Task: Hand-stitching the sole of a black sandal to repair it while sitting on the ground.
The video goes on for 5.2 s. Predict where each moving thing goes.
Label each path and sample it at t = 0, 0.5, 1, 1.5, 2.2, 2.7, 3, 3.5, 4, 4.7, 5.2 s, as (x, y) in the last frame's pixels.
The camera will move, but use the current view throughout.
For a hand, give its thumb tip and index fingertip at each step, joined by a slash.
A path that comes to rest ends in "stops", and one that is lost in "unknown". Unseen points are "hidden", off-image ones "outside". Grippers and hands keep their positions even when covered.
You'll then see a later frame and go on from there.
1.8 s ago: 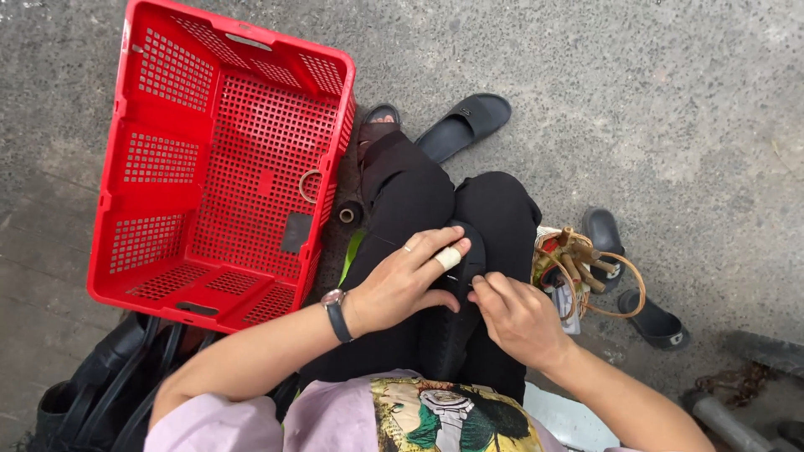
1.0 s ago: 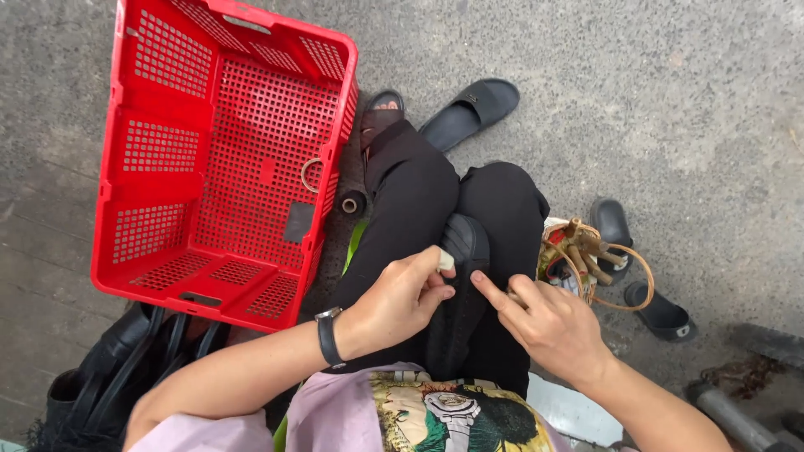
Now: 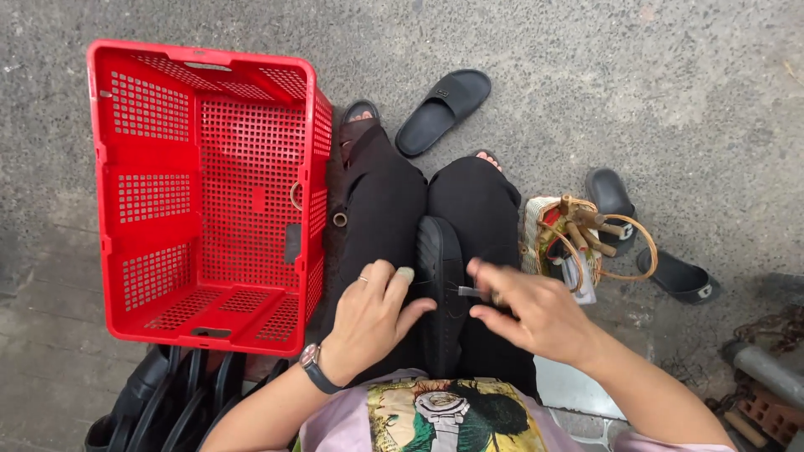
wooden-handled stitching awl: (486, 295) (500, 291) (484, 275) (462, 267) (486, 278) (473, 283) (508, 285) (510, 303) (484, 271) (464, 264) (466, 270)
thin black thread: (430, 286) (417, 270) (404, 252) hidden hidden (357, 277) (466, 268) (434, 250) (404, 235) hidden hidden
left hand: (433, 304)/(407, 278) (410, 154)/(446, 182) (340, 194)/(353, 169) (442, 288)/(431, 238) (431, 285)/(425, 271) (443, 297)/(439, 301) (449, 302)/(437, 298) (422, 241)/(462, 246) (345, 154)/(331, 160) (436, 280)/(421, 244) (421, 282)/(425, 280)
right hand: (474, 313)/(473, 268) (475, 287)/(460, 280) (490, 278)/(457, 262) (469, 277)/(449, 260) (491, 284)/(453, 267) (493, 287)/(478, 280) (514, 296)/(496, 275) (485, 304)/(475, 293) (489, 279)/(458, 257) (468, 274)/(445, 255) (461, 283)/(457, 258)

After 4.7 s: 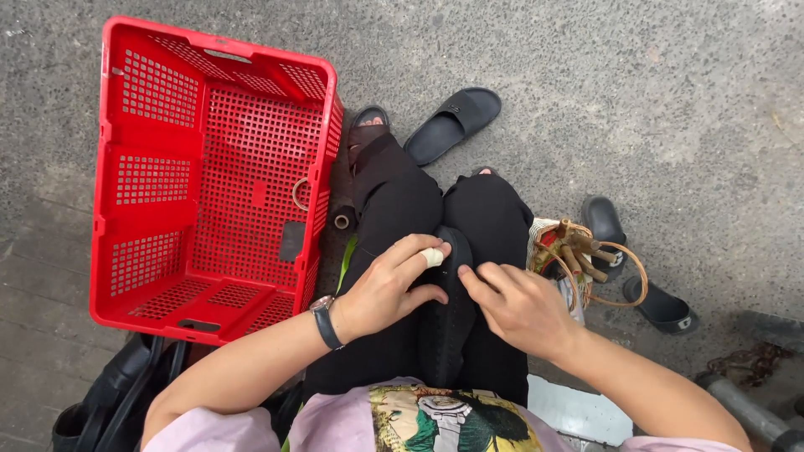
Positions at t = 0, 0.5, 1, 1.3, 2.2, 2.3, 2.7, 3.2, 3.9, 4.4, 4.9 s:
wooden-handled stitching awl: (477, 280) (482, 287) (554, 293) (499, 294) (523, 308) (505, 292) (501, 276) (480, 275) (480, 282) (509, 307) (503, 301)
thin black thread: hidden hidden (496, 285) (383, 280) (402, 262) (404, 260) (412, 251) hidden hidden hidden (496, 222)
left hand: (452, 294)/(441, 258) (439, 295)/(443, 293) (472, 295)/(487, 270) (475, 305)/(468, 307) (455, 200)/(484, 226) (435, 143)/(470, 175) (353, 197)/(354, 176) (458, 291)/(444, 257) (445, 301)/(444, 265) (474, 294)/(479, 291) (454, 300)/(419, 273)
right hand: (480, 290)/(459, 270) (474, 299)/(475, 275) (544, 312)/(511, 285) (507, 303)/(498, 288) (496, 307)/(486, 302) (482, 291)/(473, 288) (508, 286)/(477, 266) (493, 281)/(461, 264) (484, 294)/(472, 271) (522, 312)/(498, 300) (493, 315)/(484, 262)

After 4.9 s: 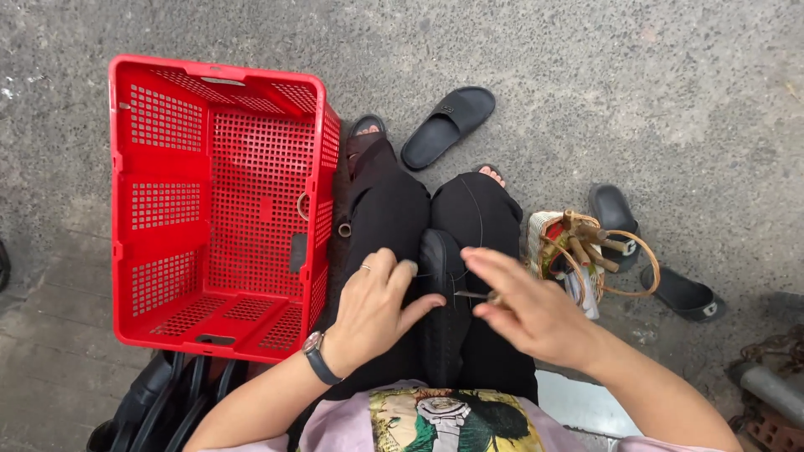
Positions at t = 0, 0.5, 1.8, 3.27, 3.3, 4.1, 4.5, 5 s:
wooden-handled stitching awl: (489, 298) (506, 303) (462, 287) (541, 302) (532, 306) (494, 291) (490, 291) (552, 333)
thin black thread: (477, 220) (476, 318) hidden (481, 292) (473, 293) (458, 285) (456, 285) (468, 291)
left hand: (442, 300)/(406, 275) (436, 203)/(468, 230) (443, 307)/(432, 265) (450, 302)/(447, 274) (450, 301)/(447, 273) (443, 310)/(435, 289) (446, 309)/(438, 293) (445, 309)/(438, 298)
right hand: (481, 312)/(467, 260) (481, 299)/(468, 293) (467, 294)/(452, 277) (542, 320)/(500, 290) (532, 324)/(491, 294) (495, 300)/(491, 286) (492, 297)/(485, 288) (557, 317)/(550, 320)

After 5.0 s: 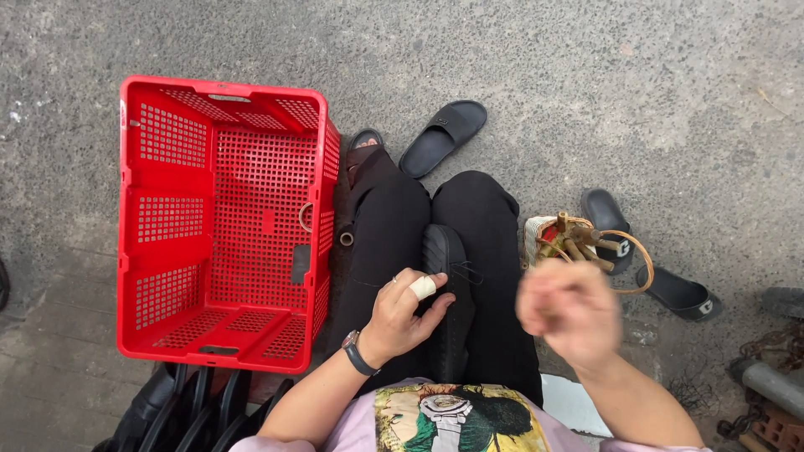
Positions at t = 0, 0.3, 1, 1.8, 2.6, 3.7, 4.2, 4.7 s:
black sandal with buckle: (447, 304) (447, 304) (444, 300) (444, 300) (465, 296) (447, 306) stops
wooden-handled stitching awl: (550, 305) (501, 280) (495, 308) (453, 292) (466, 259) (435, 265) (473, 285) hidden
red-handled thread snips: hidden hidden (552, 310) (552, 310) (573, 303) (463, 267) (471, 272) (483, 268)
thin black thread: (470, 272) (476, 233) (446, 254) (416, 276) (471, 259) (445, 271) hidden hidden
left hand: (448, 293)/(442, 281) (450, 289)/(438, 285) (431, 278)/(418, 273) (415, 301)/(390, 291) (471, 258)/(465, 259) (443, 260)/(442, 264) (437, 282)/(430, 268) (424, 303)/(425, 298)
right hand: (554, 290)/(548, 292) (491, 276)/(479, 251) (469, 302)/(462, 289) (461, 291)/(450, 278) (593, 308)/(579, 309) (463, 273)/(461, 255) (479, 274)/(480, 256) (482, 270)/(485, 254)

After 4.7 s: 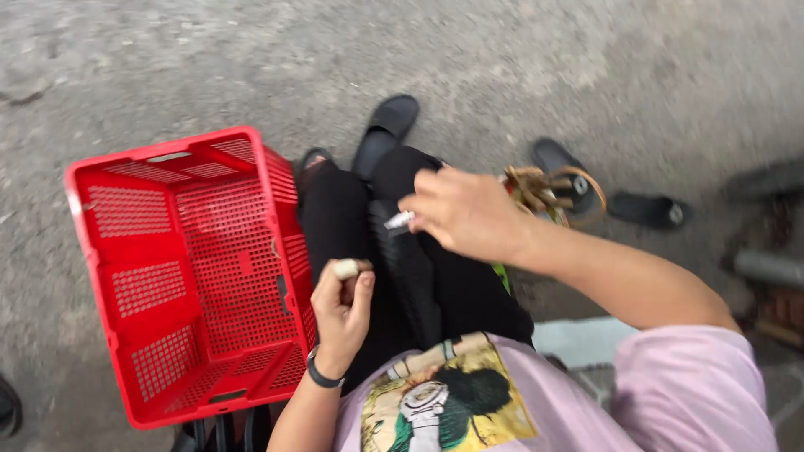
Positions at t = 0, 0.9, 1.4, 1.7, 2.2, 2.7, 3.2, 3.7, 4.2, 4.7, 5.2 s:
black sandal with buckle: (407, 276) (320, 272) (186, 265) (253, 225) stops
black slide sandal: (386, 132) (386, 132) (386, 132) (386, 132) (386, 132) (373, 109) (400, 166) (382, 258) (394, 243) (387, 240) (385, 238)
wooden-handled stitching awl: hidden hidden hidden hidden (384, 122) (398, 97) (448, 152) (443, 297) (472, 298) (439, 310) (428, 304)
red-handled thread snips: (403, 220) (496, 255) (515, 254) stops
left hand: (369, 271)/(369, 267) (347, 291)/(332, 247) (189, 291)/(208, 294) (252, 234)/(256, 224) (339, 200)/(335, 197) (337, 196)/(333, 190) (385, 314)/(317, 222) (419, 332)/(362, 271) (433, 337)/(391, 268) (414, 329)/(385, 273) (415, 320)/(387, 273)
right hand: (407, 223)/(406, 209) (509, 257)/(511, 259) (553, 236)/(561, 225) (490, 183)/(489, 179) (377, 133)/(390, 115) (393, 95)/(394, 83) (424, 148)/(416, 117) (420, 289)/(406, 247) (452, 298)/(438, 272) (442, 322)/(415, 301) (433, 311)/(410, 297)

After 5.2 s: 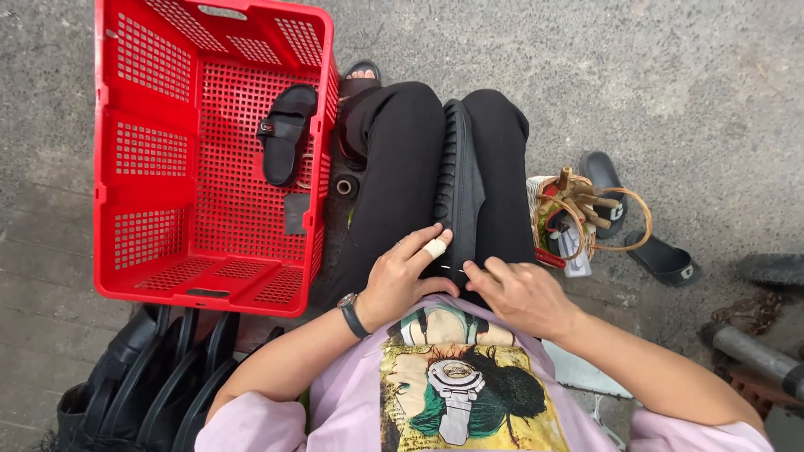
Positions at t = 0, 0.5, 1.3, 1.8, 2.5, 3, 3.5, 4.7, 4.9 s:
wooden-handled stitching awl: (477, 276) (487, 295) (497, 311) (486, 300) (473, 287) (516, 280) hidden (502, 290) (478, 287)
thin black thread: hidden hidden (514, 288) hidden hidden hidden (397, 258) (460, 278) (426, 267)
left hand: (458, 287)/(451, 231) (419, 272)/(431, 249) (447, 342)/(450, 336) (420, 396)/(439, 382) (442, 308)/(434, 264) (435, 294)/(439, 250) (329, 233)/(333, 223) (440, 276)/(437, 258) (409, 268)/(394, 272)
right hand: (478, 285)/(459, 263) (485, 304)/(483, 275) (555, 254)/(567, 247) unknown

